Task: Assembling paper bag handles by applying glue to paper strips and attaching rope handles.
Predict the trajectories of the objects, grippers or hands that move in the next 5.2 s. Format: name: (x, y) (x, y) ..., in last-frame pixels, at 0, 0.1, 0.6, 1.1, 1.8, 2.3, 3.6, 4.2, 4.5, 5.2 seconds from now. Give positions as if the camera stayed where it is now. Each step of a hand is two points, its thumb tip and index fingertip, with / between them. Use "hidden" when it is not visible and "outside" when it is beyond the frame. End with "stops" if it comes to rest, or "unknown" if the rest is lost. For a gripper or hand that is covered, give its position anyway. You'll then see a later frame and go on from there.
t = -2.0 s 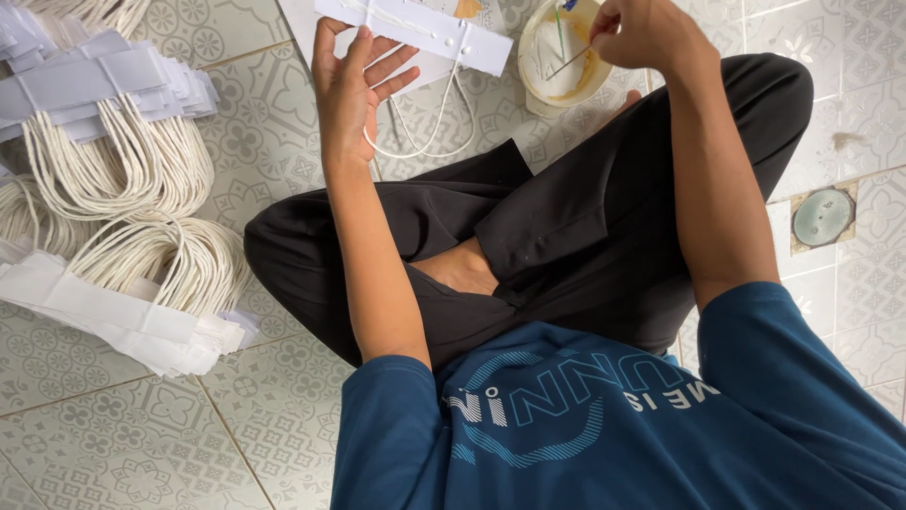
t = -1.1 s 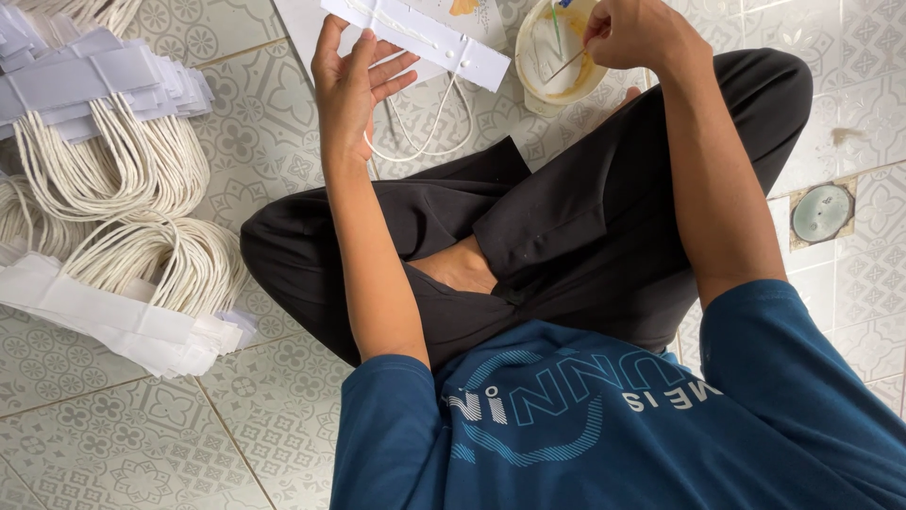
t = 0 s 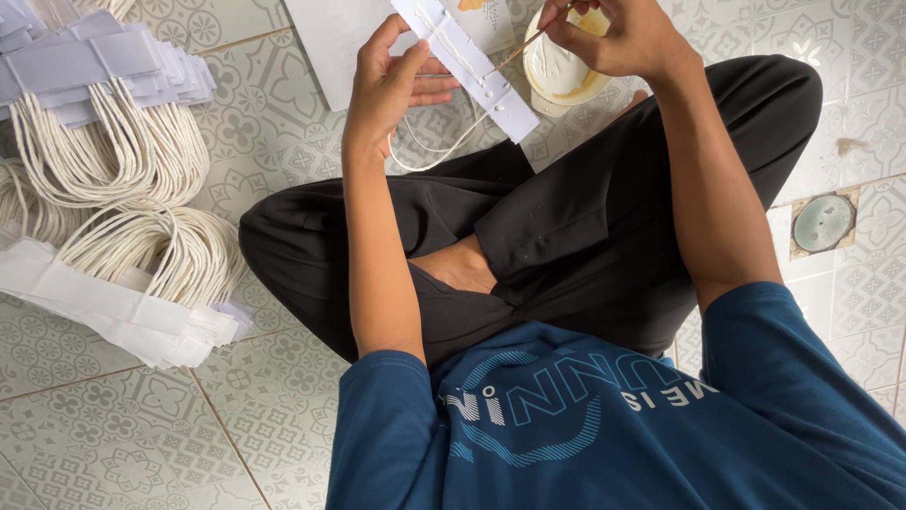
white paper strip with rope handle: (464, 60) (464, 61) (464, 66) (464, 69) (463, 75) (468, 81) (467, 82) (458, 76) (458, 74) (430, 43)
thin glue stick: (515, 54) (513, 54) (514, 67) (516, 75) (513, 84) (511, 96) (513, 96) (515, 97) (513, 96) (580, 34)
left hand: (427, 48)/(433, 27) (428, 49)/(435, 29) (426, 53)/(436, 31) (426, 54)/(437, 34) (424, 58)/(434, 37) (429, 61)/(440, 34) (424, 64)/(439, 38) (419, 60)/(433, 33) (419, 59)/(432, 33) (393, 39)/(400, 29)
right hand: (553, 34)/(548, 21) (550, 34)/(546, 21) (551, 50)/(537, 36) (550, 59)/(535, 46) (545, 63)/(532, 53) (542, 72)/(530, 62) (541, 73)/(529, 60) (544, 71)/(531, 63) (541, 69)/(530, 63) outside

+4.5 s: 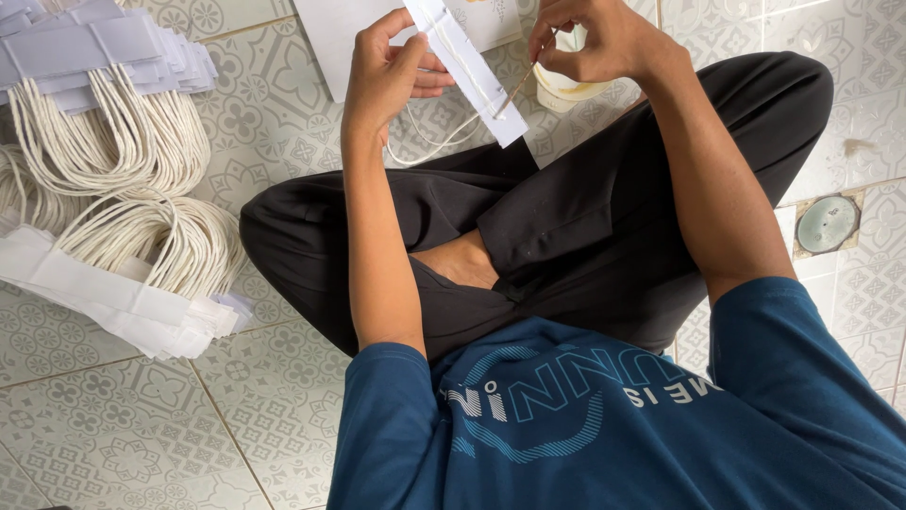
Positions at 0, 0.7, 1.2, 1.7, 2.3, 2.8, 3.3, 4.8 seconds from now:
white paper strip with rope handle: (463, 64) (435, 31) outside outside outside outside outside outside
thin glue stick: (520, 86) (588, 25) (580, 33) (584, 20) stops
white floral paper bag: (351, 25) (351, 25) (351, 25) (351, 25) (351, 25) outside (336, 46) (388, 6)
left hand: (423, 47)/(438, 20) (397, 26)/(405, 16) (401, 20)/(413, 20) (394, 12)/(423, 5) (388, 84)/(359, 37) (367, 65)/(323, 29) (329, 56)/(308, 30) (382, 95)/(362, 56)
right hand: (547, 61)/(536, 54) outside (629, 26)/(612, 13) (488, 23)/(478, 41) (519, 15)/(525, 9) (525, 8)/(531, 7) outside (539, 15)/(543, 8)

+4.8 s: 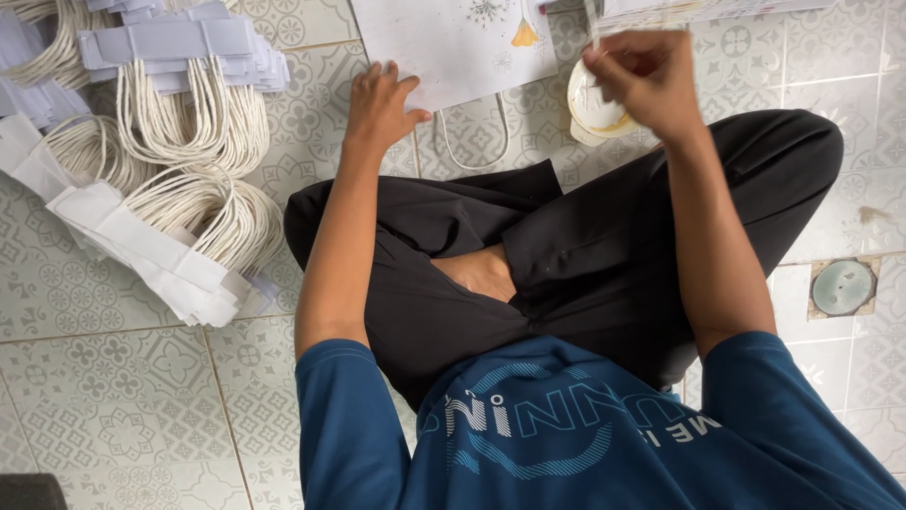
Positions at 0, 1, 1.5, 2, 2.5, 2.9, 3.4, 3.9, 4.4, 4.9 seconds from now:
white paper strip with rope handle: (595, 17) (454, 114) (440, 72) (452, 73) (464, 85) (466, 87) (470, 87) (471, 87) (476, 110) (484, 118)
white floral paper bag: (453, 35) (350, 11) (324, 14) (359, 24) (415, 41) (435, 47) (447, 50) (453, 53) (463, 56) (453, 37)
left hand: (427, 116)/(415, 80) (381, 43)/(379, 46) (381, 35)/(377, 42) (388, 42)/(384, 47) (404, 70)/(394, 78) (410, 73)/(400, 81) (413, 68)/(403, 78) (420, 77)/(410, 83) (437, 107)/(448, 92) (445, 131)/(458, 125)
right hand: (584, 60)/(589, 55) (468, 179)/(473, 180) (449, 121)/(451, 123) (440, 118)/(445, 119) (511, 114)/(507, 104) (503, 104)/(505, 106) (504, 108)/(510, 113) (522, 99)/(515, 92) (514, 105)/(517, 115) (514, 104)/(513, 87)

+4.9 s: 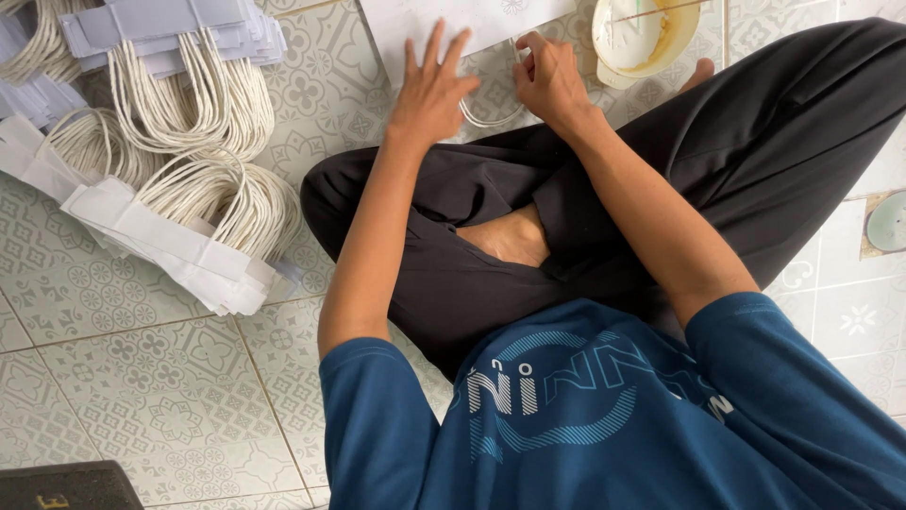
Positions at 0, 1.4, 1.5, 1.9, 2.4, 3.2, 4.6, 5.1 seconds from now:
white floral paper bag: (464, 20) (464, 20) (464, 20) (464, 20) (464, 20) (464, 20) (464, 20) outside
left hand: (450, 104)/(463, 96) (418, 77)/(430, 47) (413, 79)/(428, 43) (417, 89)/(423, 41) (410, 90)/(422, 55) (419, 91)/(415, 55) (424, 82)/(418, 79) (446, 54)/(422, 54)
right hand: (522, 65)/(519, 46) (462, 65)/(455, 30) (435, 75)/(433, 24) (440, 94)/(429, 45) (440, 94)/(432, 40) (427, 94)/(425, 47) (481, 44)/(495, 36) (477, 47)/outside

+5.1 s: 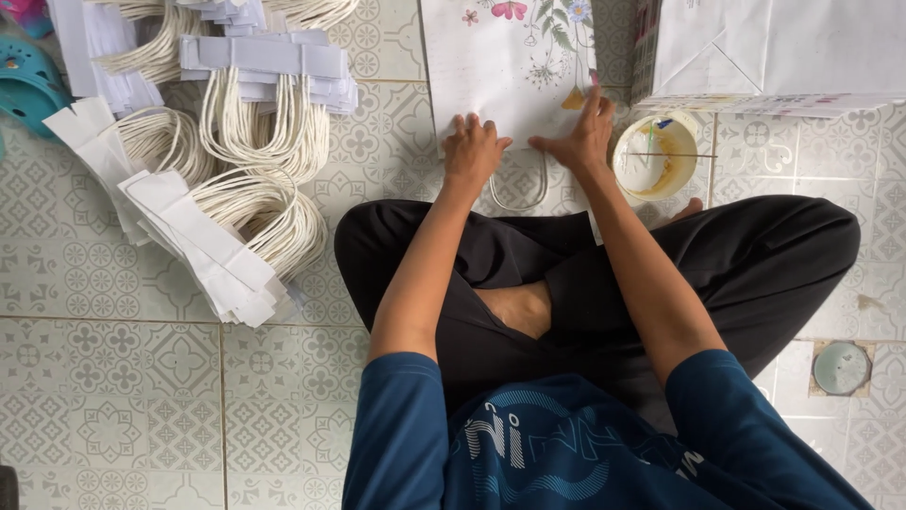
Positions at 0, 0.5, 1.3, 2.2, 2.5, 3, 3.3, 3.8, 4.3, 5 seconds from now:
white floral paper bag: (510, 60) (511, 59) (510, 112) (578, 168) (589, 132) outside outside outside outside outside
left hand: (510, 138)/(488, 132) (523, 127)/(485, 133) (386, 182)/(364, 144) (463, 233)/(433, 214) (467, 224)/(434, 206) (623, 114)/(589, 94) (718, 101)/(662, 68) (709, 105)/(699, 104) (717, 117)/(695, 102) outside
right hand: (532, 140)/(591, 78) (574, 103)/(600, 87) (600, 136)/(596, 148) (634, 214)/(646, 190) (643, 200)/(659, 171) (852, 106)/(882, 85) outside (904, 116)/outside outside outside

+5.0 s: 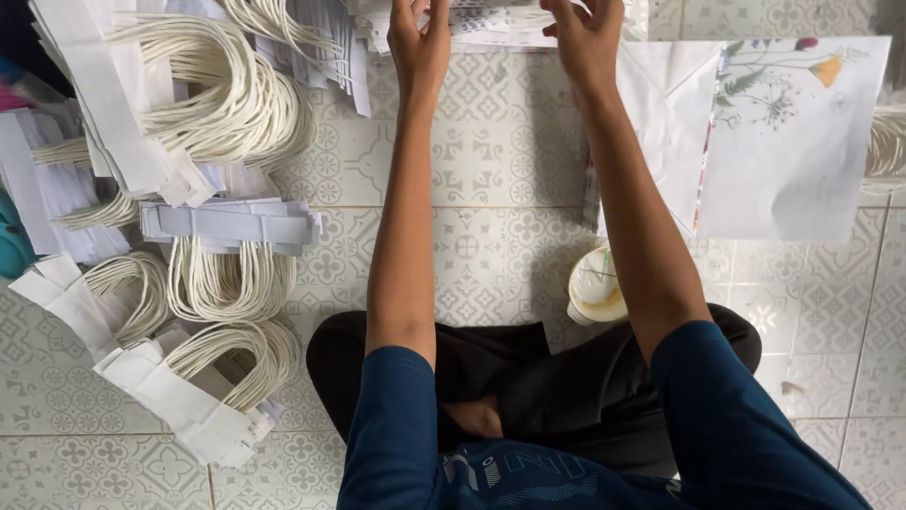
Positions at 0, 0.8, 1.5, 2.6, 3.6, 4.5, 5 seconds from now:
white floral paper bag: (495, 11) (499, 3) (476, 105) (477, 155) (467, 149) stops
white paper strip with rope handle: (229, 221) (229, 221) (229, 221) (229, 221) (198, 230) (310, 208) (351, 215)
left hand: outside outside (449, 199)/(433, 196) (448, 259)/(431, 228) (243, 264)/(218, 258) (318, 258)/(306, 244) (361, 257)/(350, 243)
right hand: outside outside (570, 156)/(587, 159) (490, 244)/(487, 221) (268, 223)/(252, 205) (392, 206)/(381, 192) (410, 208)/(395, 185)

